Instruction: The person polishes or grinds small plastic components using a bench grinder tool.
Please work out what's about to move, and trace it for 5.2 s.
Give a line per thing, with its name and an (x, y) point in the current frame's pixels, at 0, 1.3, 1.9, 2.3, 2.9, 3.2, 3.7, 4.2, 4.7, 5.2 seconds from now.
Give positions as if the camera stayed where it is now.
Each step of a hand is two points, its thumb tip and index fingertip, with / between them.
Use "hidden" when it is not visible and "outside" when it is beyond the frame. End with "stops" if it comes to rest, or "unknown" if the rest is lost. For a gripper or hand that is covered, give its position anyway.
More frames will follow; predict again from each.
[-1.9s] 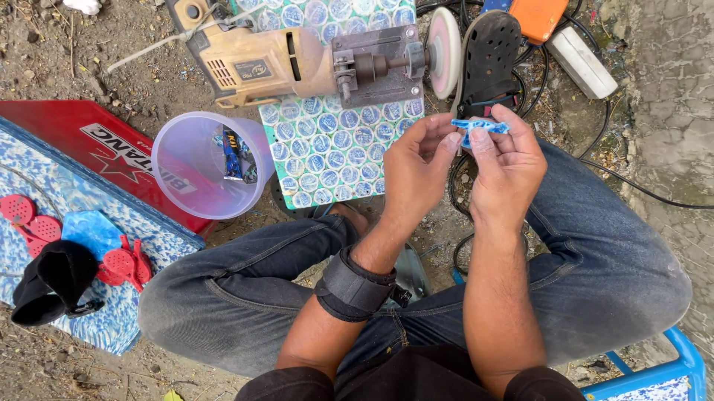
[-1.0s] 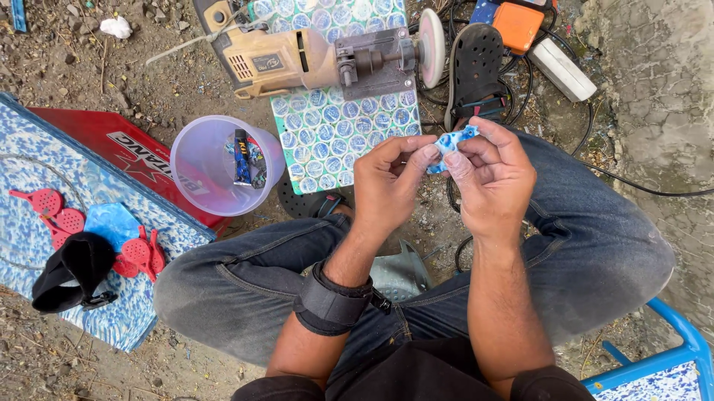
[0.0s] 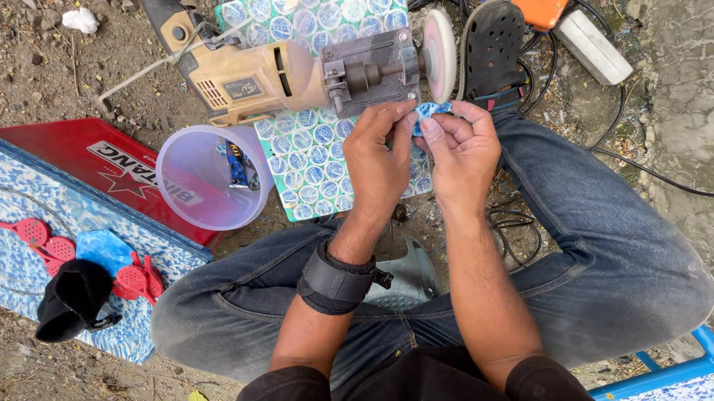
small blue and white marbled plastic piece: (428, 113) (426, 114) (434, 121) (428, 123) (437, 117) (443, 119) (434, 118) (443, 141) (446, 140) (427, 118)
left hand: (409, 115)/(411, 102) (408, 112)/(405, 99) (416, 124)/(413, 109) (408, 127)/(403, 109) (421, 118)/(412, 100) (429, 119)/(417, 102) (418, 121)/(406, 106) (424, 149)/(421, 132) (430, 149)/(434, 131) (411, 124)/(415, 109)
right hand: (428, 124)/(449, 107) (426, 125)/(447, 115) (433, 135)/(464, 123) (426, 136)/(452, 123) (434, 129)/(456, 120) (443, 132)/(467, 122) (435, 131)/(457, 121) (436, 148)/(467, 134) (435, 151)/(462, 133) (416, 137)/(436, 115)

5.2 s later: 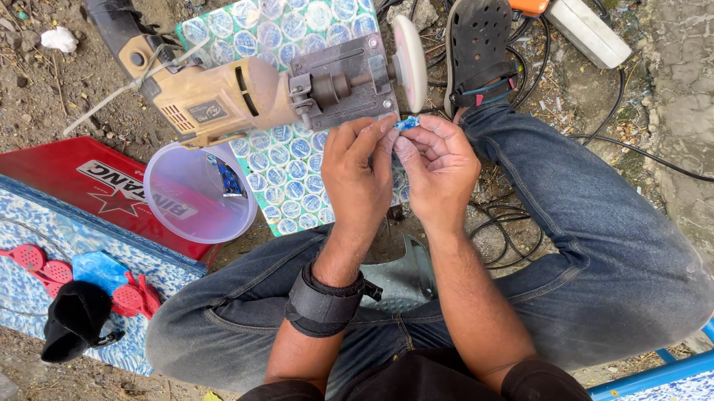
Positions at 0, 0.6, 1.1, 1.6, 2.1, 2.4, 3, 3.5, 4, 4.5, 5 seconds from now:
small blue and white marbled plastic piece: (407, 124) (407, 119) (411, 121) (409, 127) (409, 122) (409, 120) (418, 137) (411, 125) (413, 122) (406, 137) (413, 133)
left hand: (390, 133)/(391, 117) (390, 123)/(392, 109) (395, 124)/(397, 109) (390, 132)/(394, 117) (394, 133)/(402, 116) (396, 133)/(402, 113) (400, 140)/(410, 127) (397, 122)/(395, 113) (398, 118)/(396, 108) (389, 138)/(389, 124) (396, 129)/(398, 126)
right hand: (399, 142)/(417, 119) (397, 138)/(418, 118) (401, 138)/(422, 121) (400, 145)/(425, 130) (406, 143)/(423, 121) (407, 141)/(419, 119) (406, 148)/(429, 134) (404, 141)/(419, 125) (409, 138)/(421, 122) (417, 142)/(432, 122) (431, 126)/(436, 108)

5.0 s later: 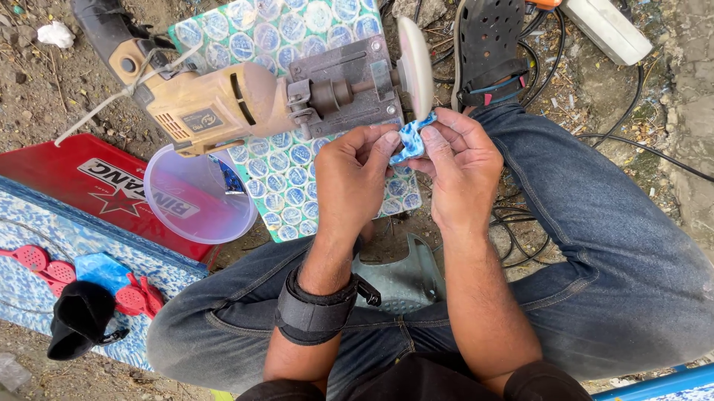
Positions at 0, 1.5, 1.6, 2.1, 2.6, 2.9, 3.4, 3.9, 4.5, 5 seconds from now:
small blue and white marbled plastic piece: (412, 139) (410, 140) (408, 140) (403, 137) (391, 127) (390, 125) (401, 131) (402, 129) (416, 136) (414, 146)
left hand: (393, 136)/(396, 131) (393, 144)/(392, 131) (391, 144)/(388, 132) (385, 139)/(382, 127) (374, 119)/(360, 110) (370, 114)/(358, 115) (384, 119)/(367, 123) (387, 137)/(375, 119) (402, 140)/(395, 120) (398, 152)/(395, 134)
right hand: (430, 132)/(436, 113) (421, 137)/(434, 114) (417, 136)/(430, 114) (413, 133)/(426, 113) (407, 136)/(419, 128) (406, 135)/(418, 129) (415, 141)/(429, 134) (418, 144)/(435, 138) (429, 151)/(447, 149) (419, 169)/(444, 166)

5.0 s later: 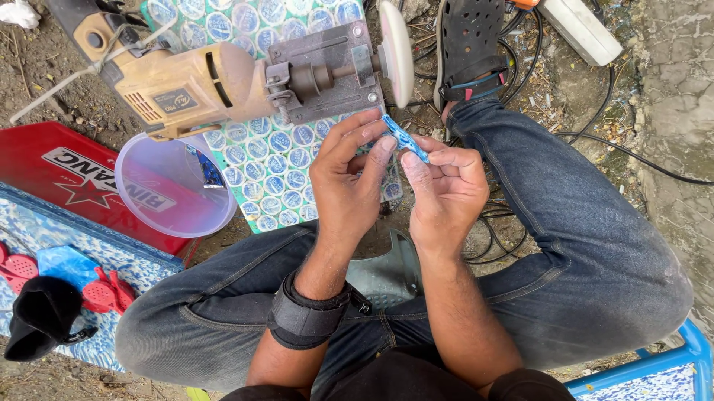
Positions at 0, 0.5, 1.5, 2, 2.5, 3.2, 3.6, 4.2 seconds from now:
small blue and white marbled plastic piece: (404, 138) (398, 144) (387, 115) (407, 113) (383, 134) (375, 121) (385, 117) (389, 113)
left hand: (388, 143)/(385, 125) (384, 136)/(389, 128) (370, 120)/(360, 123) (389, 115)/(382, 117) (370, 149)/(366, 136) (374, 143)/(365, 131) (383, 138)/(372, 126) (391, 131)/(379, 127)
right hand: (408, 162)/(434, 158) (399, 170)/(421, 172) (408, 124)/(415, 112) (427, 124)/(434, 114) (409, 150)/(419, 140) (406, 123)/(410, 108) (415, 120)/(420, 105) (420, 115)/(423, 103)

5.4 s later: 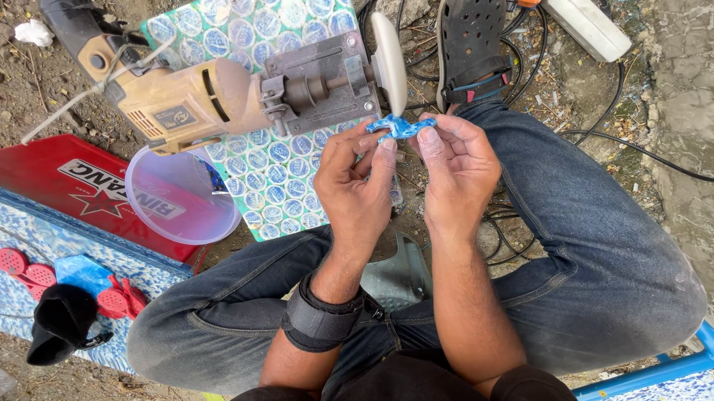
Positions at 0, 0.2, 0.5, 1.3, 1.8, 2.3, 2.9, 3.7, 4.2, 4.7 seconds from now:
small blue and white marbled plastic piece: (399, 128) (397, 124) (408, 126) (409, 130) (402, 143) (393, 155) (391, 151) (396, 129) (398, 138) (406, 125)
left hand: (387, 148)/(380, 136) (381, 138)/(375, 132) (389, 142)/(384, 131) (384, 134)/(387, 125) (375, 144)/(382, 136) (372, 142)/(382, 136) (375, 144)/(372, 125) (384, 136)/(381, 121) (376, 134)/(381, 125) (395, 136)/(392, 122)
right hand: (426, 134)/(437, 121) (421, 129)/(432, 119) (432, 137)/(445, 128) (424, 149)/(444, 142) (423, 167)/(432, 163) (413, 152)/(416, 141) (411, 155)/(414, 150) (413, 137)/(418, 128) (408, 153)/(417, 120) (424, 130)/(424, 108)

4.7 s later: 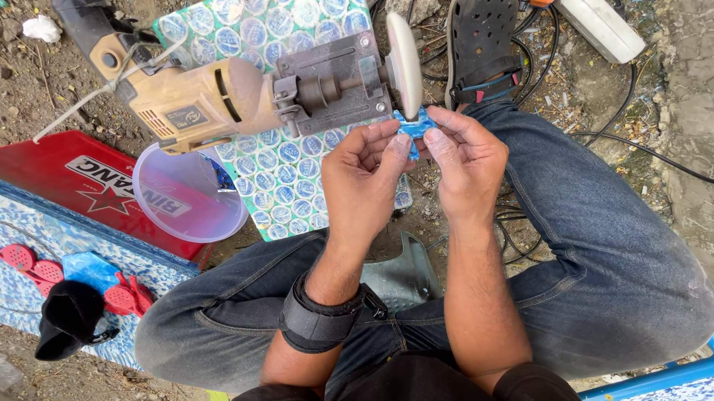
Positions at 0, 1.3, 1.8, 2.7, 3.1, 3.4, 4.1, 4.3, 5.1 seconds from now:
small blue and white marbled plastic piece: (414, 129) (419, 129) (405, 126) (401, 128) (415, 142) (415, 131) (423, 117) (417, 120) (399, 123)
left hand: (403, 139)/(400, 126) (411, 147)/(405, 131) (387, 130)/(387, 119) (388, 138)/(383, 126) (403, 162)/(401, 143) (395, 153)/(396, 133) (400, 138)/(400, 123) (394, 141)/(395, 124) (385, 144)/(385, 127)
right hand: (432, 133)/(432, 112) (434, 134)/(438, 115) (417, 136)/(422, 126) (411, 142)/(419, 133) (424, 146)/(432, 131) (415, 141)/(423, 123) (418, 131)/(429, 115) (415, 131)/(424, 117) (402, 138)/(411, 120)

